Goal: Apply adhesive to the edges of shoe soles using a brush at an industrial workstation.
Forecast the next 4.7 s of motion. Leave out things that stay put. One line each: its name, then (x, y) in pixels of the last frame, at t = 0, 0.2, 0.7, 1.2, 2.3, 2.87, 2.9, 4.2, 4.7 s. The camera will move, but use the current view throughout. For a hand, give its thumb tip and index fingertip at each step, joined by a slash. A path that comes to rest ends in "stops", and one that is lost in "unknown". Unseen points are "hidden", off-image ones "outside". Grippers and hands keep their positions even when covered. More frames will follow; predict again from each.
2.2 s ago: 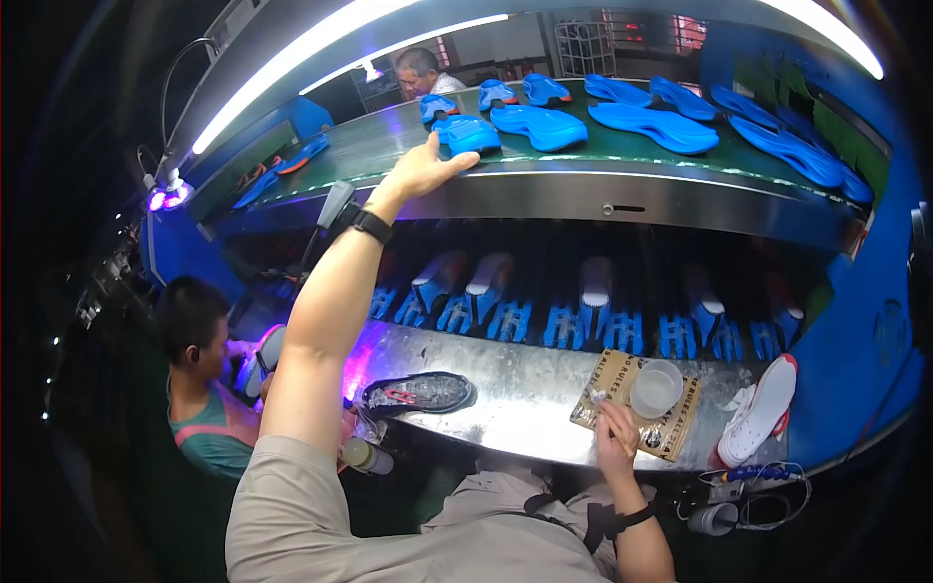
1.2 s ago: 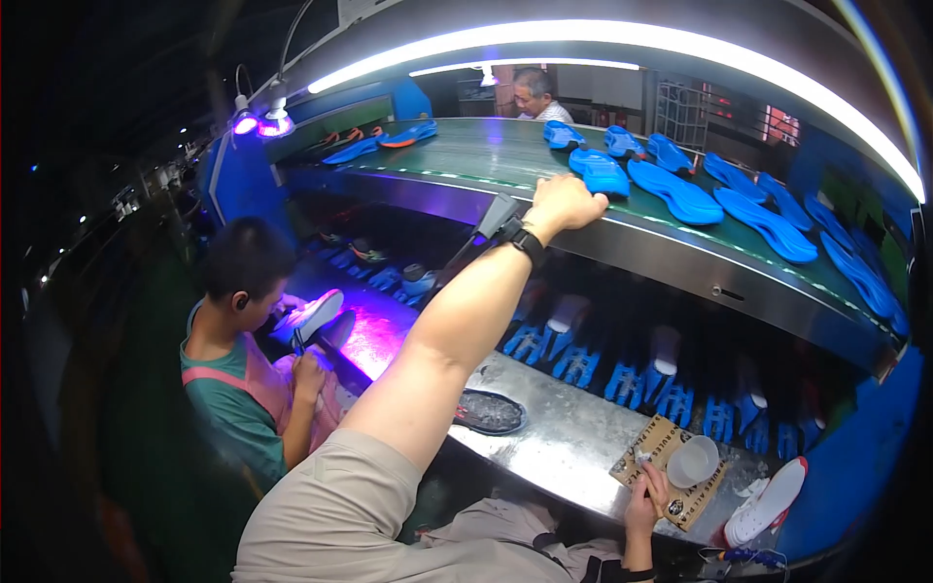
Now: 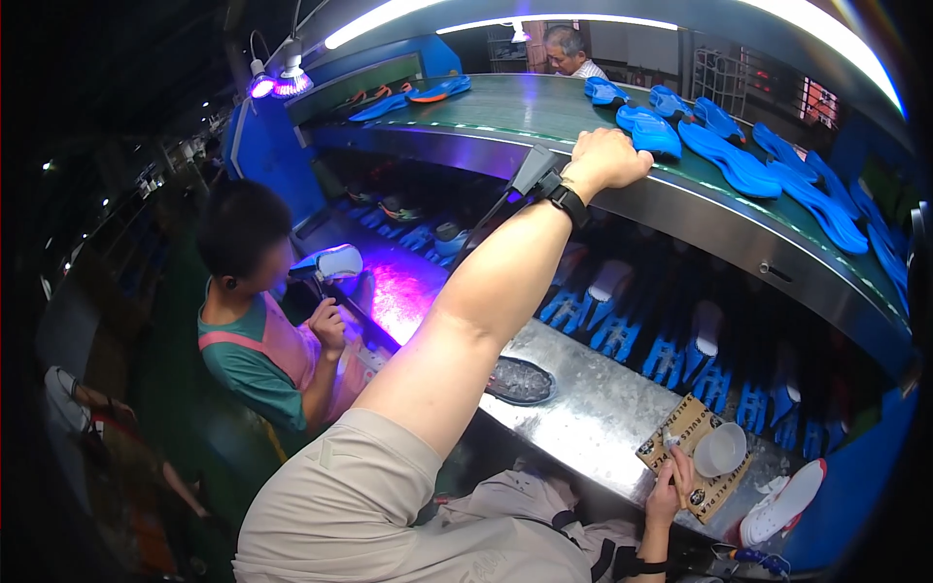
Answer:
left hand: (643, 159)/(623, 158) (640, 158)/(623, 157) (635, 162)/(638, 149) (592, 528)/(579, 526) (559, 517)/(562, 505) (561, 518)/(565, 507) (562, 519)/(566, 507) (490, 111)/(481, 101) (414, 102)/(415, 88)
right hand: (670, 462)/(672, 451) (669, 462)/(672, 451) (668, 459)/(672, 445) (666, 458)/(671, 445) (656, 453)/(662, 442) (655, 454)/(660, 442) (655, 454)/(660, 442) (661, 467)/(667, 453) (657, 476)/(665, 463)

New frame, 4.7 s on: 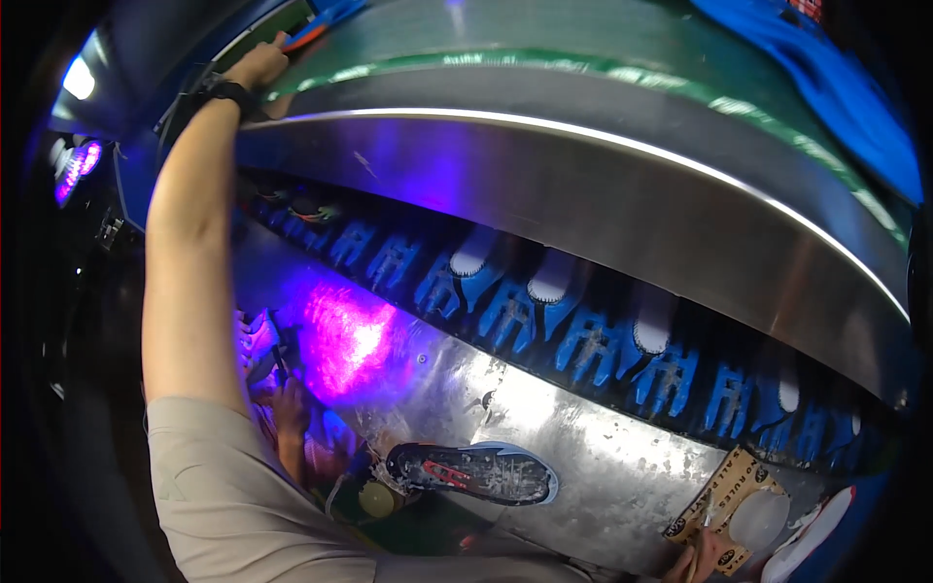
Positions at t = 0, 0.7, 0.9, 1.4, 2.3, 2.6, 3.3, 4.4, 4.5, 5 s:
wooden-handled glue brush: (700, 545) (700, 553) (700, 551) (700, 541) (783, 524) (783, 536) outside outside outside (716, 576)
blue shoe sole: (321, 22) (237, 96) (249, 107) (453, 3) (619, 507) (622, 511) (635, 522) (622, 476) (616, 470) (690, 356)
left hand: (282, 57)/(283, 37) (300, 47)/(310, 17) outside/(306, 16) (449, 77)/(383, 72) (582, 559)/(629, 524) outside/(625, 521) outside/(637, 541) outside/(628, 526) outside/(620, 519) outside/(706, 558)
right hand: (693, 544)/(704, 529) (692, 553)/(707, 534) (697, 545)/(709, 526) (697, 534)/(708, 517) (772, 525)/(774, 519) (774, 531)/(775, 527) (689, 574)/(694, 569) outside outside (715, 575)/(715, 565)

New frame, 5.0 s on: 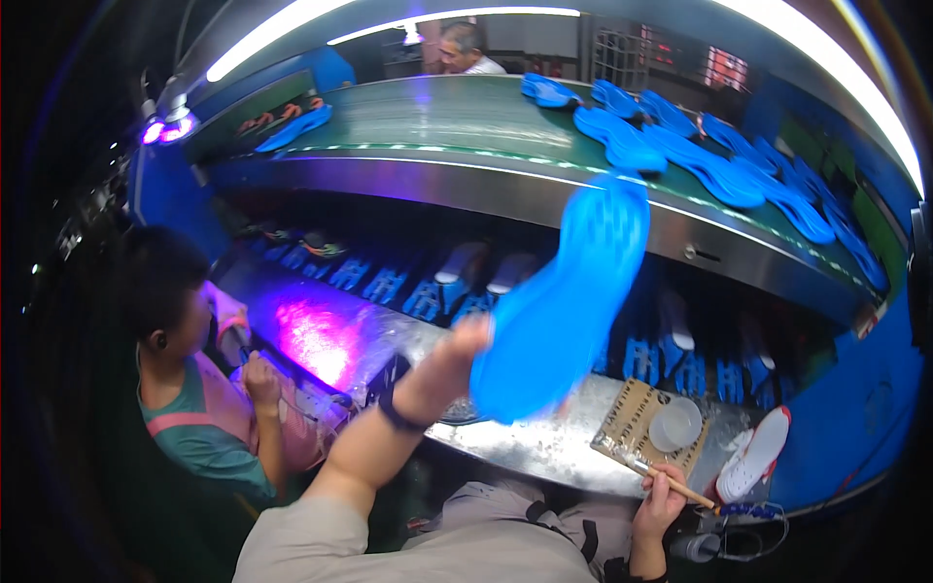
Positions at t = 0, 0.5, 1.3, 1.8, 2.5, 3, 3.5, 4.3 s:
wooden-handled glue brush: (663, 478) (642, 478) (614, 468) (615, 471) (722, 443) (737, 424) (740, 432) (675, 432)
blue shoe sole: (566, 302) (547, 90) stops
blue shoe sole: (294, 130) (294, 130) (292, 127) (373, 128) (524, 468) (596, 458) (581, 426) (596, 446)
left hand: (489, 327)/(568, 313) (397, 125)/(376, 109) (281, 145)/(265, 146) (331, 152)/(323, 170) (523, 401)/(555, 402) (574, 482)/(603, 455) (568, 450)/(582, 407) (579, 473)/(596, 438)
right hand: (660, 475)/(656, 469) (631, 467)/(633, 458) (608, 469)/(613, 455) (609, 464)/(613, 450) (711, 441)/(709, 440) (726, 422)/(724, 423) (731, 423)/(728, 420) (660, 424)/(659, 416)

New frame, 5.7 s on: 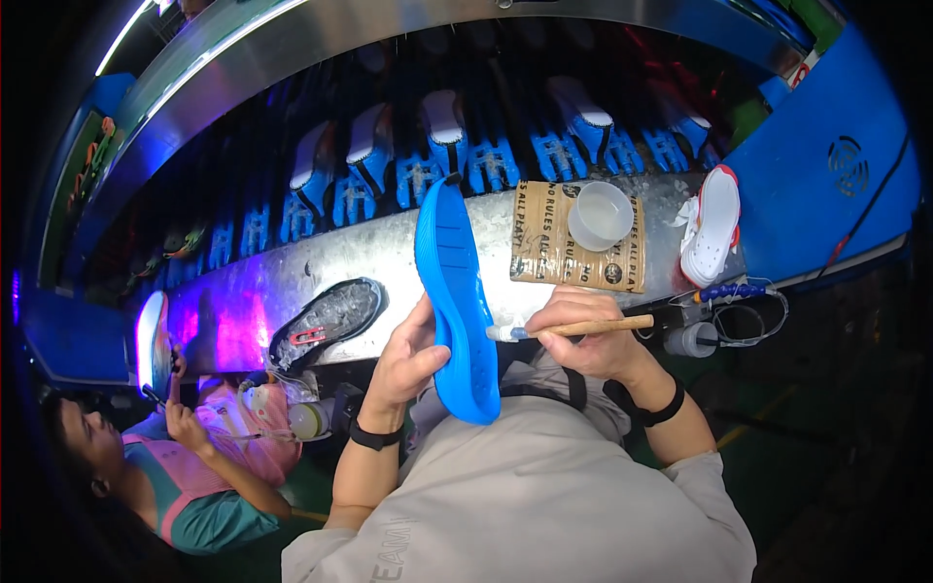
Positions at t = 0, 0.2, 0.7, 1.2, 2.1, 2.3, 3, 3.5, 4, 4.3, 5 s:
wooden-handled glue brush: (573, 328) (593, 313) (570, 280) (567, 283) (562, 286) (562, 281) (554, 299) (544, 292) (553, 287) (554, 284) (637, 230)
blue shoe sole: (456, 300) (446, 294) (445, 292) outside outside outside outside outside outside hidden hidden
black sole with orange and green trim: (101, 149) (101, 149) (101, 149) (101, 149) (101, 149) (99, 154) (128, 118) (168, 77) (392, 269) (446, 293) (438, 334)
left hand: (449, 351)/(457, 284) (429, 329)/(444, 277) (392, 322)/(458, 311) (233, 14)/(294, 1) (101, 178)/(82, 186) (93, 189)/(72, 198) (99, 148)/(94, 171) (155, 102)/(150, 96) (384, 306)/(409, 254) (413, 311)/(440, 269) (399, 315)/(457, 308)
right hand: (541, 340)/(533, 332) (562, 323)/(552, 314) (557, 275)/(551, 254) (553, 277)/(546, 257) (555, 285)/(555, 271) (559, 290)/(558, 273) (545, 292)/(543, 269) (532, 284)/(529, 261) (539, 280)/(535, 257) (538, 278)/(536, 255) (608, 227)/(605, 219)

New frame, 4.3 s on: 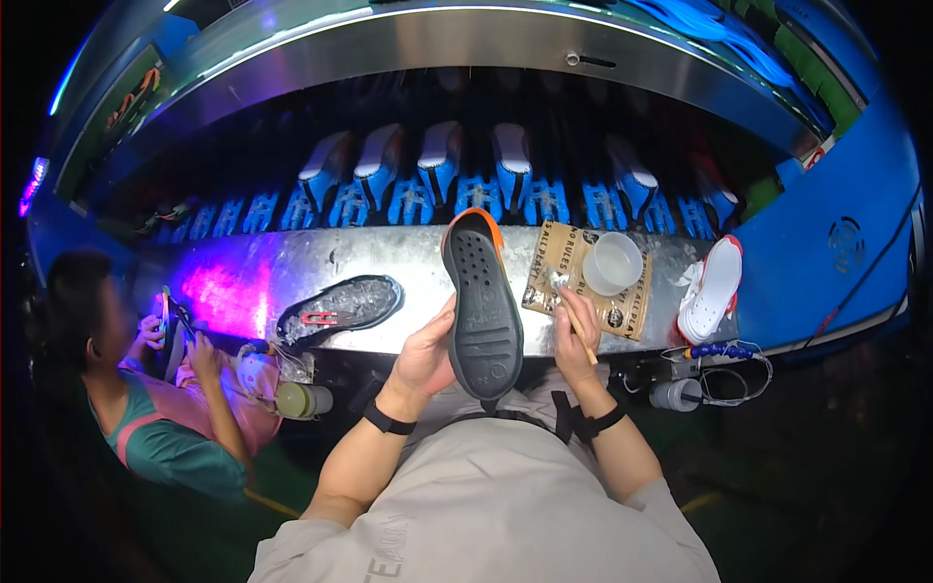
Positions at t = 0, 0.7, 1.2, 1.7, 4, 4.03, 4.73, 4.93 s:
wooden-handled glue brush: (574, 319) (657, 285) (659, 257) (574, 310) (551, 348) (551, 348) (557, 383) (555, 386)
black sole with orange and green trim: (483, 306) (469, 339) (454, 358) (442, 368) (482, 367) (482, 367) (474, 344) (477, 342)
left hand: (452, 315)/(480, 284) (436, 316)/(488, 322) (433, 327)/(489, 340) (461, 396)/(467, 380) (474, 369)/(476, 327) (473, 369)/(476, 327) (462, 355)/(466, 308) (467, 355)/(466, 305)
right hand: (561, 311)/(563, 290) (633, 277)/(632, 270) (638, 256)/(637, 257) (551, 324)/(543, 316) (531, 348)/(528, 342) (531, 350)/(528, 343) (534, 384)/(528, 376) (532, 387)/(528, 379)

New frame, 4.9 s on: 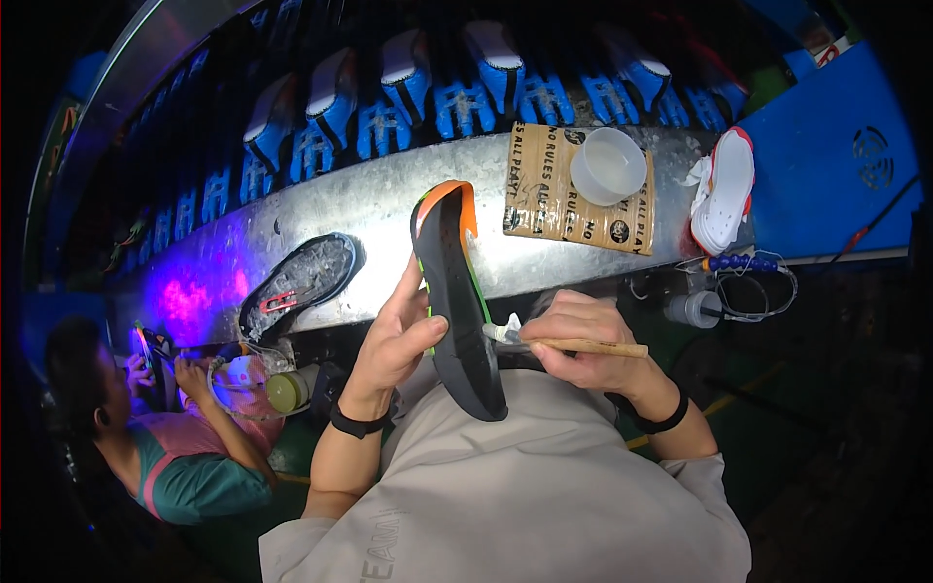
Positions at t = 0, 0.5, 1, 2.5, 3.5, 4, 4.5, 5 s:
wooden-handled glue brush: (566, 343) (621, 283) (611, 274) (570, 297) (566, 318) (574, 361) (601, 293) (561, 254)
black sole with orange and green trim: (458, 300) (422, 294) (410, 308) (461, 350) (474, 352) (470, 350) (420, 278) (384, 290)
left hand: (446, 322)/(440, 247) (387, 287)/(450, 256) (373, 284)/(454, 275) (437, 317)/(474, 290) (447, 325)/(467, 289) (447, 325)/(468, 287) (374, 301)/(435, 283) (317, 365)/(380, 291)
right hand: (537, 345)/(530, 338) (595, 287)/(588, 266) (590, 270)/(583, 250) (549, 300)/(545, 292) (540, 321)/(535, 312) (540, 367)/(538, 359) (579, 282)/(576, 257) (549, 248)/(542, 226)

